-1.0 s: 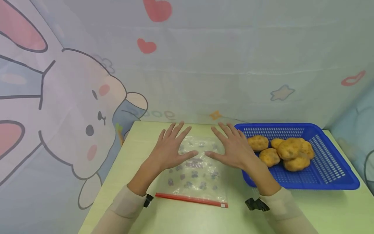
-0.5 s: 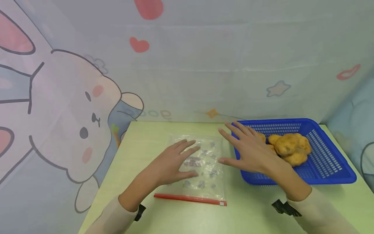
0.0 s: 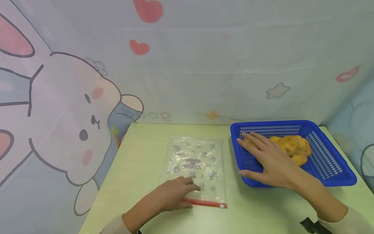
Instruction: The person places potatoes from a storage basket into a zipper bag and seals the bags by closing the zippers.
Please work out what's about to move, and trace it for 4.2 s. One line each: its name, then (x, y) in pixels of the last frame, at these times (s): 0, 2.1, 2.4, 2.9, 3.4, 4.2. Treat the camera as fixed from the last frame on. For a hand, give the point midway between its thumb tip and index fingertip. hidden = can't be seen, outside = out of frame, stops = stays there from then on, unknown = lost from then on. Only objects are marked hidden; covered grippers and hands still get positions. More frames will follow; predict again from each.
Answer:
clear zipper bag with red seal: (193, 172) (190, 170) (184, 171) (196, 163) (212, 158) hidden
left hand: (195, 193) (185, 180) (183, 168) (209, 142) (226, 138) unknown
right hand: (235, 153) (320, 140) (320, 140) (320, 144) (320, 143) unknown

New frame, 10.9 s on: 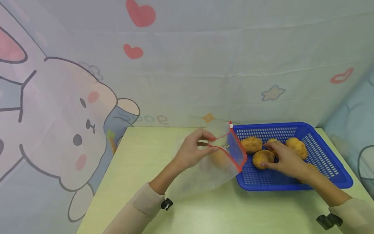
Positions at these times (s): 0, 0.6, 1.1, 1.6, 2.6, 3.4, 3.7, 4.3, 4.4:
round yellow-brown potato: (219, 157) (219, 157) (219, 157) (219, 157) (219, 157) (219, 157) (219, 157) (211, 165) hidden
small round potato: (263, 159) (263, 160) (261, 154) (242, 145) (231, 145) (225, 153) (225, 154) (223, 155) hidden
right hand: (255, 153) (255, 157) (255, 153) (238, 144) (227, 145) (235, 143) (243, 145) (236, 150) unknown

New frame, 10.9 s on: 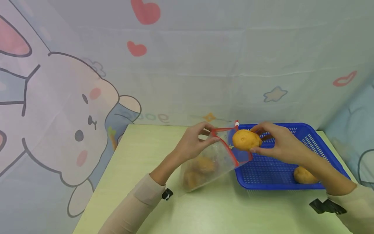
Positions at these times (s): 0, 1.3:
smooth oblong yellow potato: (247, 140) (215, 168)

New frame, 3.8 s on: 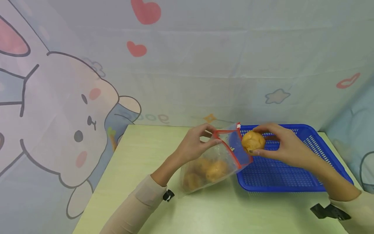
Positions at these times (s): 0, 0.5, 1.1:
plump yellow-brown potato: (254, 142) (241, 144) hidden
right hand: (248, 141) (235, 144) unknown

